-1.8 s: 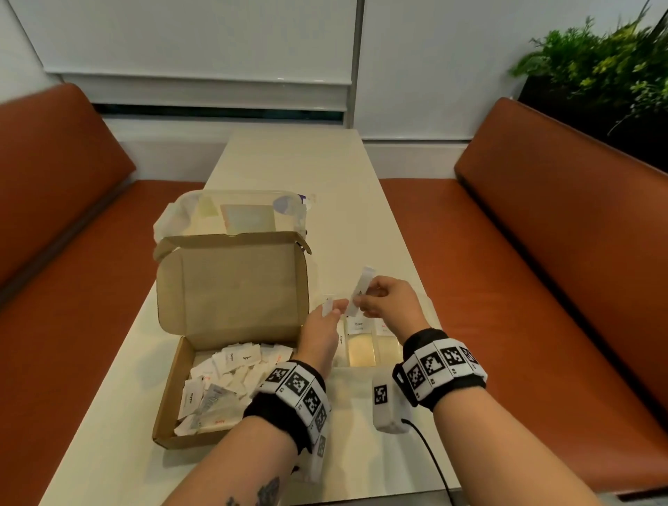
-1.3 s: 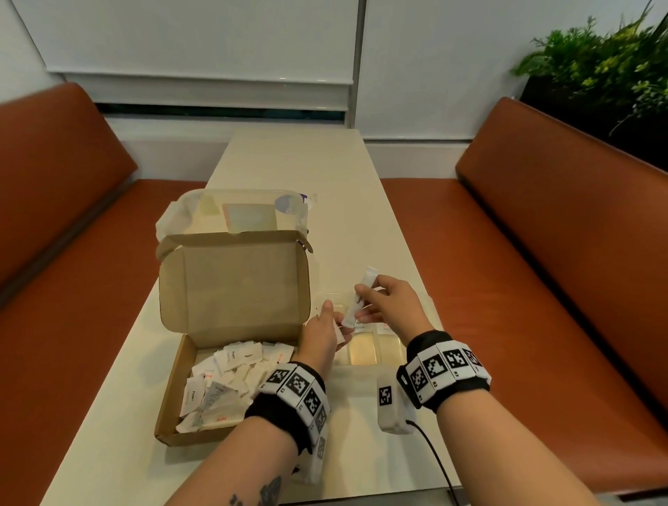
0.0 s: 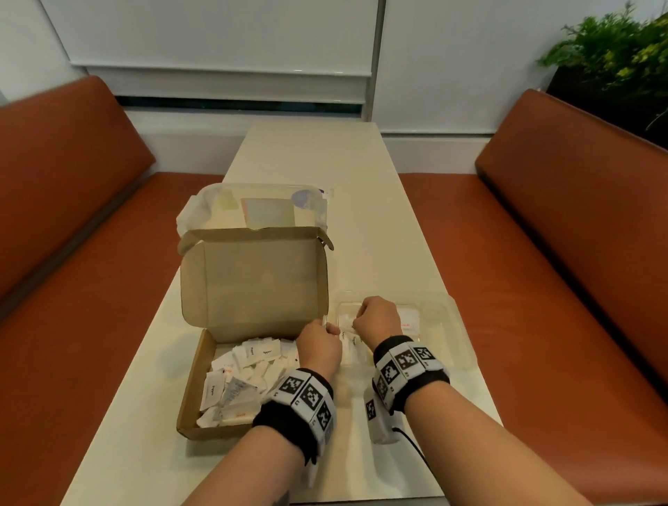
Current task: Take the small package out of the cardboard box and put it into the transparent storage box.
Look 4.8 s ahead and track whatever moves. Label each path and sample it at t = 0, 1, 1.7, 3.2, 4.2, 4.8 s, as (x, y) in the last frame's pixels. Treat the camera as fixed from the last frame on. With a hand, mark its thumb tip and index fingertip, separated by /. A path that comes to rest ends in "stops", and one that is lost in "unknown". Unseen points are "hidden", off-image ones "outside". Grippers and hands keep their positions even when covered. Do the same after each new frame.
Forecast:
bunch of small white packets: (325, 321) (323, 322) (362, 315) (373, 304) (354, 308) (360, 337)
small white packet with red print: hidden hidden hidden (390, 297) (407, 307) (403, 327)
left hand: (326, 334)/(334, 330) (325, 341)/(335, 333) (362, 286)/(366, 281) (387, 304)/(384, 295) (372, 319)/(376, 314) (375, 346)/(383, 339)
right hand: (366, 319)/(359, 317) (357, 334)/(355, 319) (363, 304)/(367, 305) (398, 294)/(399, 295) (407, 303)/(409, 303) (414, 315)/(412, 313)

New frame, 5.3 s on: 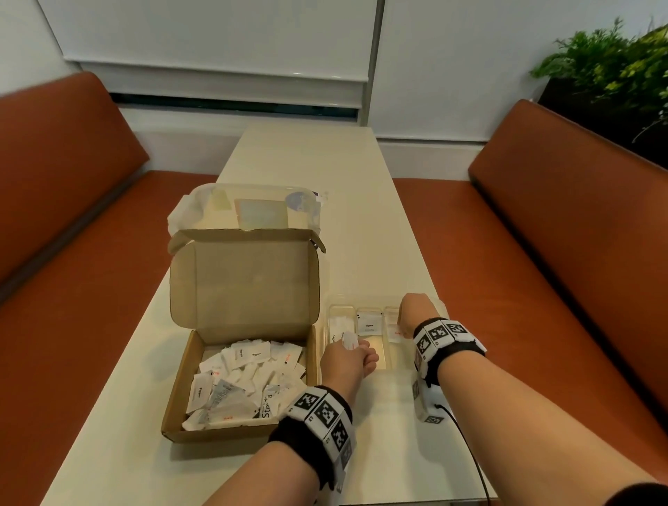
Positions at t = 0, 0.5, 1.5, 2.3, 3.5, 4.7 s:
bunch of small white packets: (350, 340) (354, 337) (351, 320) (347, 326) (347, 325) (331, 323)
left hand: (365, 348)/(372, 342) (353, 322)/(365, 327) (367, 316)/(362, 318) (356, 321)/(371, 330) (337, 298)/(354, 294) (343, 325)/(350, 317)
right hand: (410, 321)/(407, 317) (359, 324)/(355, 317) (372, 323)/(373, 319) (405, 323)/(404, 317) (347, 328)/(354, 318) (378, 314)/(374, 305)

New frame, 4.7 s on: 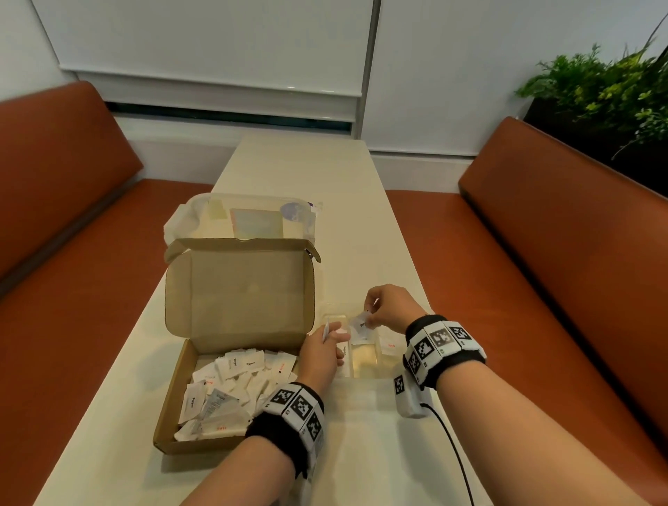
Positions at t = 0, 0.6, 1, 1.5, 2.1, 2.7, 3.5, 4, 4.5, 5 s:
left hand: (337, 334)/(345, 326) (329, 336)/(341, 333) (330, 336)/(342, 333) (341, 340)/(347, 333) (340, 323)/(341, 318) (354, 322)/(346, 313) (381, 372)/(374, 371) (373, 375)/(370, 370) (372, 374)/(370, 369) (274, 314)/(273, 309)
right hand: (371, 324)/(368, 315) (369, 318)/(370, 317) (371, 322)/(370, 321) (353, 315)/(347, 308) (360, 329)/(362, 332) (361, 337)/(364, 337) (371, 314)/(366, 316) (364, 324)/(365, 322) (363, 326)/(364, 317) (294, 311)/(299, 315)

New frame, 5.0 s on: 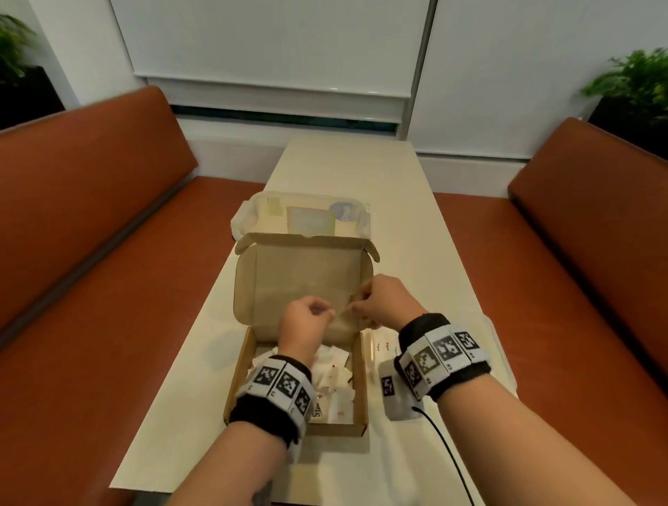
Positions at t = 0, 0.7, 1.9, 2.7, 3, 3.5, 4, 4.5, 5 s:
bunch of small white packets: hidden hidden (318, 294) (307, 306) (326, 312) (397, 328) (414, 334) (382, 323) (382, 322)
long white stick packet: hidden hidden (311, 321) (312, 335) (331, 341) (396, 358) (421, 362) (400, 347) (401, 348)
small white packet: hidden hidden hidden hidden hidden hidden (460, 344) (420, 344) (415, 337)
left hand: (333, 309)/(332, 305) (270, 337)/(269, 339) (284, 290)/(293, 310) (315, 304)/(324, 302) (334, 310)/(345, 308) (411, 327)/(412, 329) (426, 335)/(427, 336) (395, 321)/(406, 321) (395, 320)/(410, 324)
right hand: (353, 308)/(358, 313) (296, 358)/(305, 350) (324, 300)/(325, 299) (313, 316)/(318, 305) (346, 314)/(341, 303) (424, 329)/(424, 317) (452, 340)/(452, 336) (423, 336)/(420, 335) (420, 333)/(416, 336)

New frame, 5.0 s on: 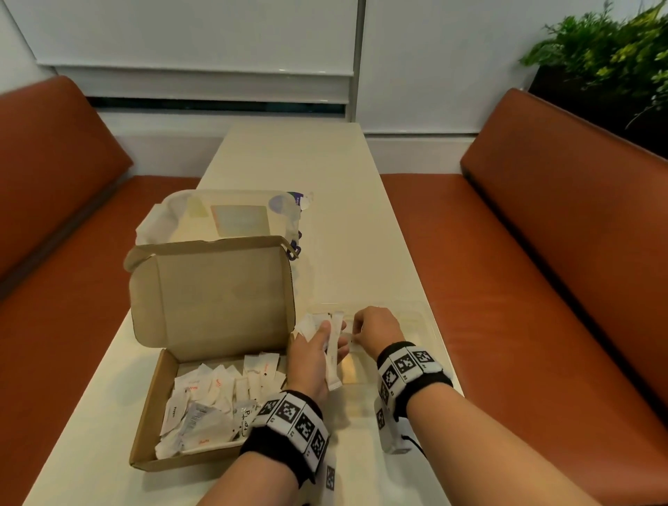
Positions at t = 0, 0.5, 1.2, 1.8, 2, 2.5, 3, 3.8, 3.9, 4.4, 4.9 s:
bunch of small white packets: (313, 326) (316, 326) (321, 326) (320, 324) (327, 312) (337, 312) (338, 312) (332, 308) (331, 309) (325, 300) (302, 305)
long white stick packet: (334, 352) (334, 352) (336, 352) (364, 301) (366, 319) (368, 320) (376, 301) (366, 297) (366, 296) (357, 313) (332, 356)
left hand: (327, 322)/(343, 325) (329, 322)/(342, 324) (332, 323)/(342, 323) (326, 322)/(336, 319) (336, 309)/(342, 302) (344, 310)/(349, 305) (352, 314)/(349, 318) (342, 311)/(351, 312) (341, 312)/(347, 313) (331, 299)/(340, 293) (311, 306)/(320, 299)
right hand: (359, 330)/(356, 333) (361, 333)/(356, 334) (357, 313)/(355, 314) (372, 278)/(374, 286) (362, 304)/(369, 304) (364, 322)/(370, 316) (368, 307)/(379, 304) (375, 291)/(377, 286) (374, 293)/(373, 277) (376, 313)/(376, 314) (340, 342)/(334, 341)

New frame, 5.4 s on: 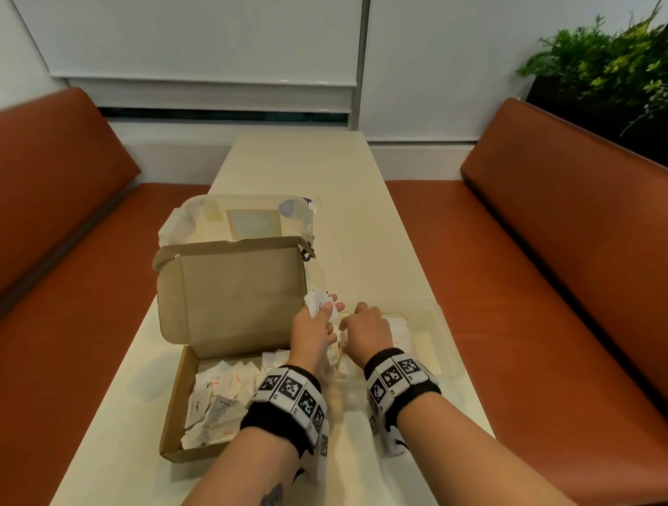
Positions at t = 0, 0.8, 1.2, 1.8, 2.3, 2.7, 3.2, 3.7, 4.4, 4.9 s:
bunch of small white packets: (318, 304) (331, 309) (362, 315) (372, 327) (363, 317) (364, 318) (355, 313) (337, 318) stops
small white packet: hidden hidden hidden hidden hidden hidden (378, 322) (372, 336) (363, 337) (362, 336)
left hand: (327, 303)/(336, 296) (337, 307)/(349, 307) (371, 319)/(380, 312) (369, 317)/(386, 320) (368, 313)/(373, 319) (365, 310)/(370, 318) (366, 314)/(367, 318) (346, 314)/(355, 308) stops
right hand: (347, 336)/(345, 325) (359, 307)/(355, 301) (363, 311)/(366, 303) (374, 308)/(375, 309) (371, 321)/(382, 316) (376, 318)/(384, 314) (378, 316)/(383, 310) (376, 338)/(382, 337) (374, 342)/(375, 333) (365, 340)/(370, 335)

